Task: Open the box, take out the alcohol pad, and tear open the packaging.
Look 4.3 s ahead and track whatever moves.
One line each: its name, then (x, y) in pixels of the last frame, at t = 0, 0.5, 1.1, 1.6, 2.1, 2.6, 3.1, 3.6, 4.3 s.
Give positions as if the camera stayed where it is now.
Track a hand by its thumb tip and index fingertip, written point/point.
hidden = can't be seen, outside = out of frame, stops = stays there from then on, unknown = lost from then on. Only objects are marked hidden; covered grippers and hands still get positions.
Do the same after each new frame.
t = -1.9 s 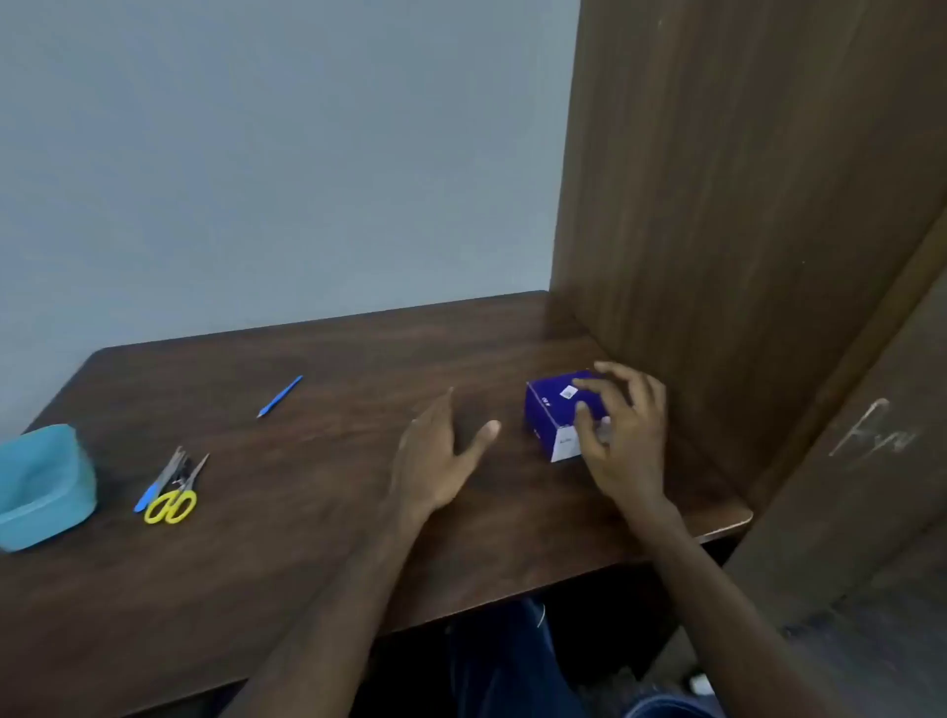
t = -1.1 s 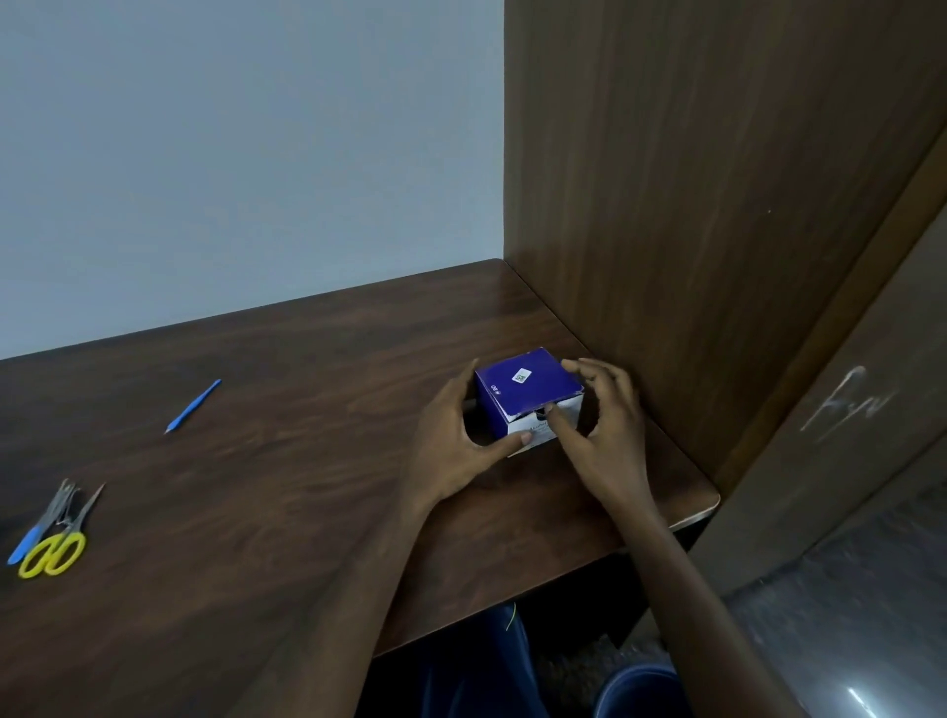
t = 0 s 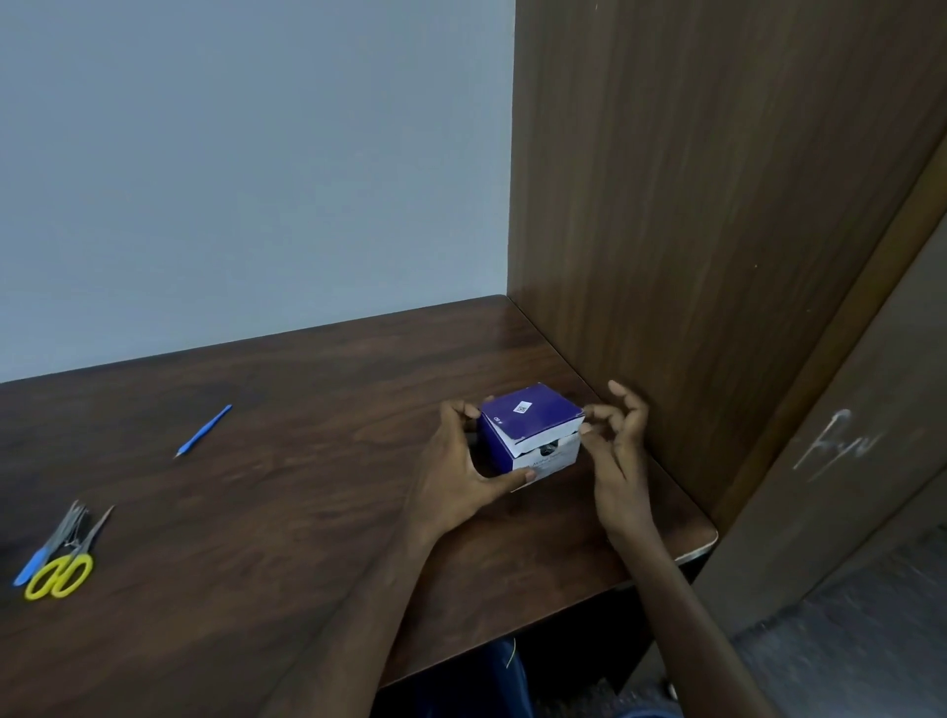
small white alcohol pad packet: hidden hidden hidden hidden (611, 390) (586, 396) (579, 396) (552, 404) (585, 404)
left hand: (536, 473)/(478, 417) (537, 474)/(486, 387) (536, 474)/(485, 384) (534, 470)/(485, 384) (534, 472)/(490, 387) (519, 445)/(478, 391) (505, 428)/(500, 402) (514, 440)/(509, 412) (504, 423)/(489, 399)
right hand: (583, 423)/(607, 383) (575, 423)/(571, 387) (539, 434)/(513, 405) (534, 421)/(524, 410) (616, 402)/(612, 396) (598, 406)/(592, 402) (590, 403)/(579, 401) (576, 405)/(563, 405) (602, 410)/(594, 409)

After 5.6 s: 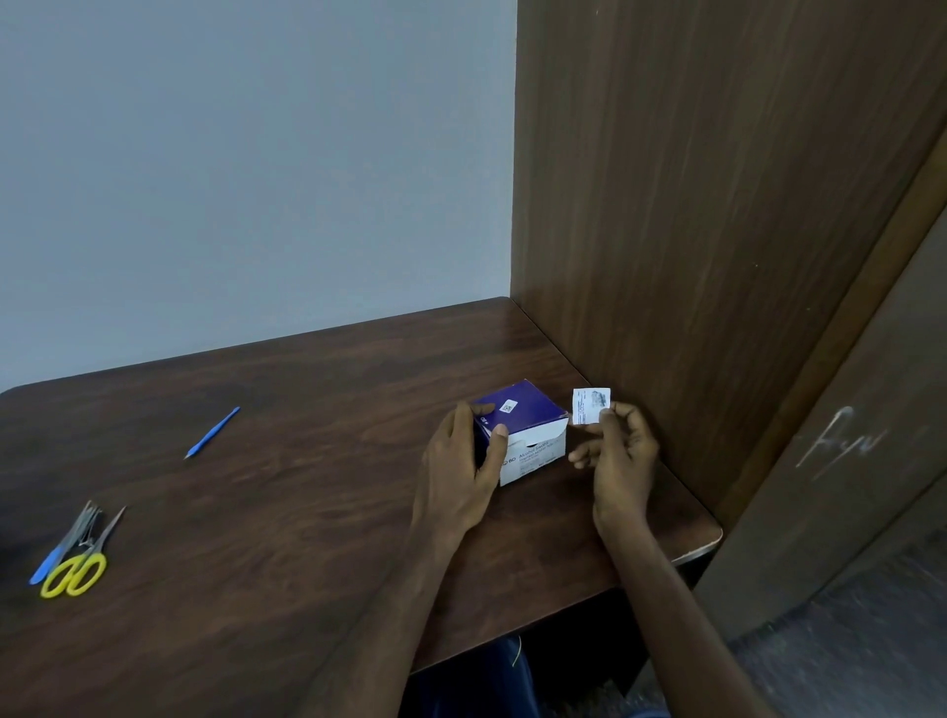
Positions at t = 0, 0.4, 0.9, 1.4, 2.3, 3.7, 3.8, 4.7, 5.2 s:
small white alcohol pad packet: (590, 406) (587, 407) (593, 407) (578, 404) (323, 408) (312, 412) (310, 412) (392, 391) (406, 402)
left hand: (499, 426)/(488, 414) (477, 411)/(477, 430) (500, 439)/(489, 409) (510, 434)/(482, 394) (306, 423)/(313, 385) (330, 424)/(327, 400) (327, 424)/(323, 398) (410, 397)/(401, 377) (420, 416)/(413, 382)
right hand: (607, 411)/(596, 409) (603, 414)/(594, 412) (610, 410)/(601, 408) (598, 406)/(586, 409) (351, 402)/(343, 393) (341, 413)/(341, 408) (345, 412)/(340, 406) (420, 337)/(424, 337) (419, 339)/(422, 340)

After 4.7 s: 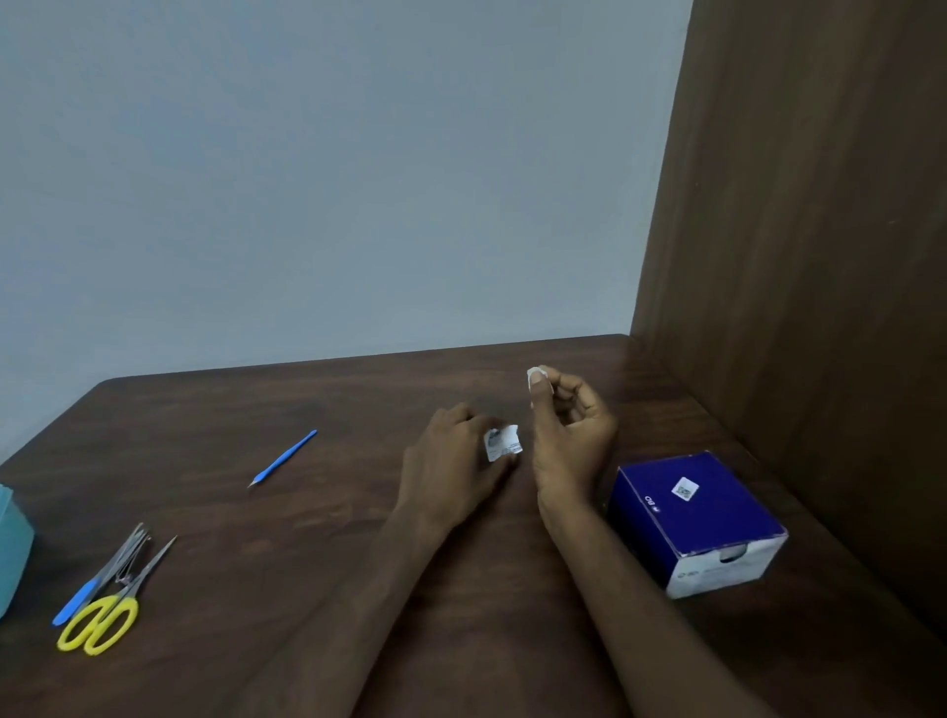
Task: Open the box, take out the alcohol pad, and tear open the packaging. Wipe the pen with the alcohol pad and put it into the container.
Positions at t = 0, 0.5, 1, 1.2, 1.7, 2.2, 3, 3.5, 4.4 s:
small white alcohol pad packet: (503, 441) (520, 460) (481, 453) stops
white alcohol pad: (536, 376) (535, 379) (477, 405) (438, 432) (434, 444) (403, 421) (443, 387) (375, 438) (406, 421)
thin blue pen: (283, 459) (283, 459) (283, 459) (283, 459) (302, 452) (339, 432) (381, 437) (389, 418) (381, 442)
left hand: (517, 449)/(505, 421) (529, 477)/(520, 429) (352, 453)/(350, 428) (274, 483)/(264, 454) (296, 458)/(291, 462) (339, 435)/(343, 431) (367, 453)/(369, 462) (363, 446)/(367, 459) (366, 454)/(367, 470)
right hand: (540, 374)/(544, 374) (538, 376)/(540, 378) (478, 405)/(481, 401) (437, 430)/(439, 430) (431, 444)/(431, 443) (403, 429)/(406, 418) (442, 390)/(447, 384) (389, 437)/(374, 427) (411, 423)/(405, 423)

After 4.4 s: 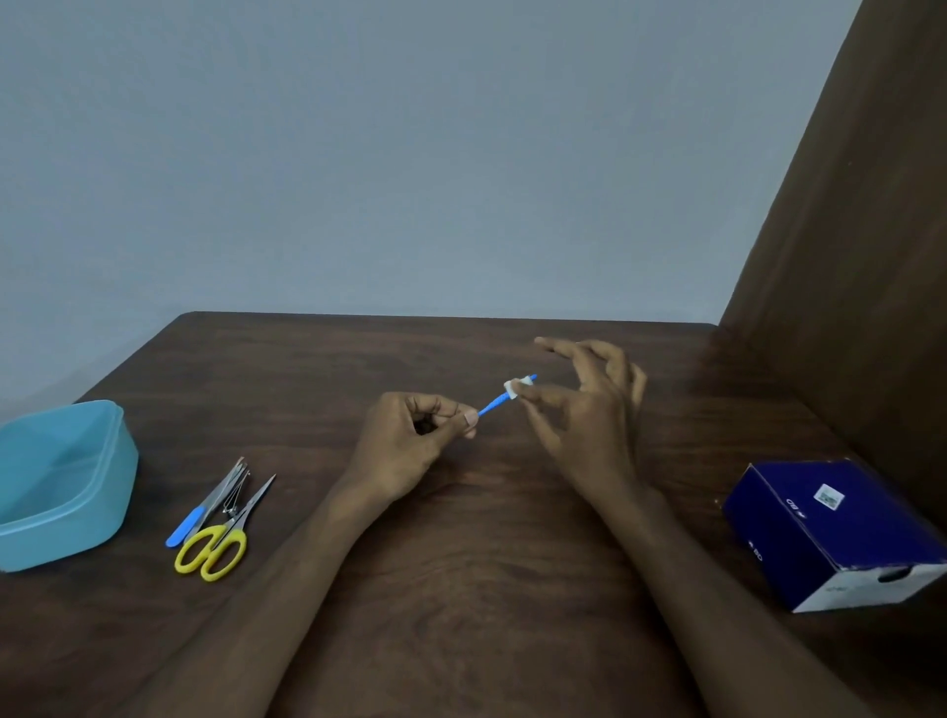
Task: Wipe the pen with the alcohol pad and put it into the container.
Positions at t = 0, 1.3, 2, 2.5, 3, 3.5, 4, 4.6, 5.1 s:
white alcohol pad: (515, 386) (486, 402) (516, 392) (492, 394) (530, 356) (515, 374) (519, 376) (532, 372) (529, 369)
thin blue pen: (493, 404) (507, 388) (498, 403) (492, 399) (488, 368) (498, 397) stops
left hand: (468, 415)/(469, 432) (471, 412)/(470, 429) (469, 412)/(464, 407) (466, 406)/(461, 403) (458, 387)/(467, 405) (467, 402)/(474, 423) (470, 403)/(481, 426) stops
right hand: (521, 389)/(513, 388) (506, 401)/(495, 402) (532, 399)/(526, 396) (514, 400)/(498, 396) (555, 363)/(550, 353) (536, 371)/(525, 367) (541, 375)/(527, 367) (553, 376)/(536, 363) (549, 377)/(532, 361)

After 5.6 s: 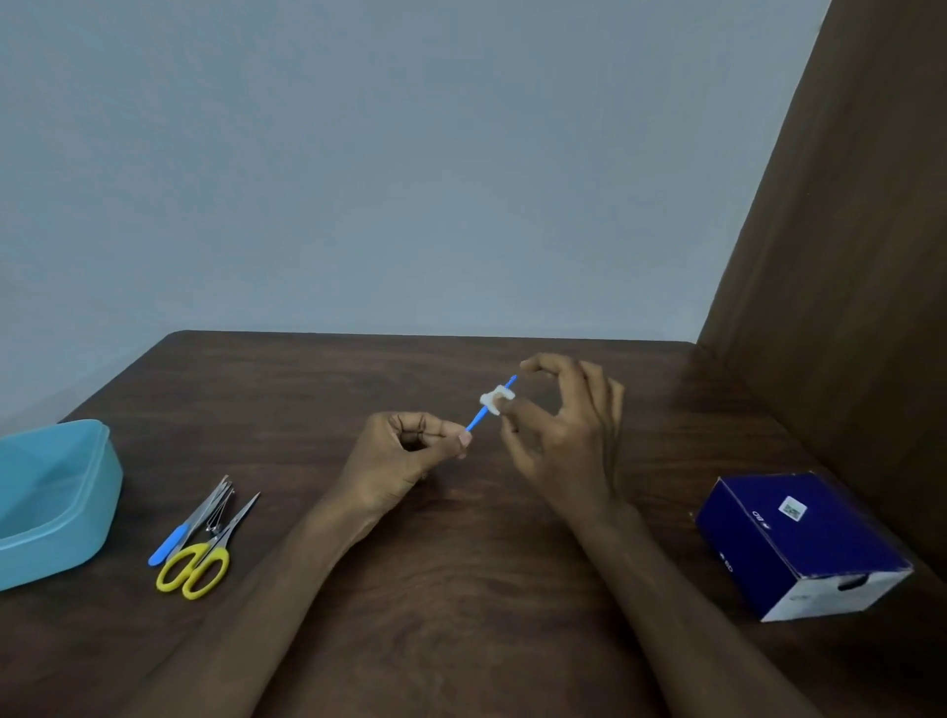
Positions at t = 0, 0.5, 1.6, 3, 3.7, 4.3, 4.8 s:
white alcohol pad: (496, 398) (528, 394) (464, 417) (481, 411) (487, 426) (502, 418) (503, 407)
thin blue pen: (478, 419) (478, 419) (476, 399) (439, 407) (450, 421) (433, 407) (441, 408)
left hand: (466, 436)/(463, 441) (464, 444)/(454, 428) (458, 420)/(445, 409) (425, 398)/(423, 400) (436, 401)/(432, 414) (420, 393)/(417, 410) (423, 391)/(425, 415)
right hand: (515, 408)/(497, 394) (540, 405)/(536, 397) (464, 424)/(472, 430) (475, 421)/(477, 408) (477, 432)/(475, 424) (493, 421)/(494, 420) (497, 409)/(502, 401)

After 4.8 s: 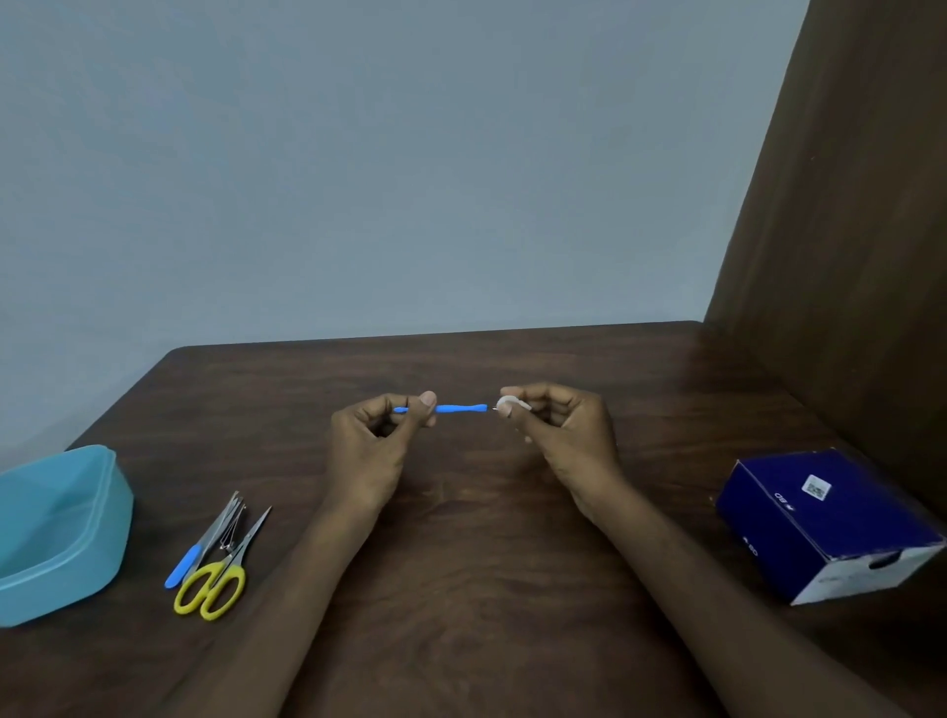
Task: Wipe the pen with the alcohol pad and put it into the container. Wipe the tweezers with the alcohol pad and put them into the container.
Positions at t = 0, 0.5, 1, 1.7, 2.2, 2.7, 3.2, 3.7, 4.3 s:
white alcohol pad: (511, 403) (491, 399) (495, 413) (471, 427) (421, 474) (440, 467) stops
thin blue pen: (447, 409) (451, 404) (450, 410) (450, 437) (105, 463) hidden hidden hidden hidden
teal plastic container: (56, 531) (56, 531) (56, 531) (56, 531) (56, 531) (56, 531) (89, 522) (69, 532) (69, 532)
left hand: (427, 393)/(431, 417) (434, 402)/(433, 403) (432, 402)/(430, 400) (449, 454)/(442, 453) (112, 477)/(81, 493) (48, 516)/outside (128, 525)/(23, 506) (181, 521)/(153, 507) (164, 534)/(144, 542)
right hand: (504, 405)/(509, 397) (491, 414)/(485, 404) (509, 415)/(495, 407) (477, 431)/(474, 427) (433, 480)/(433, 473) (446, 473)/(447, 469) stops

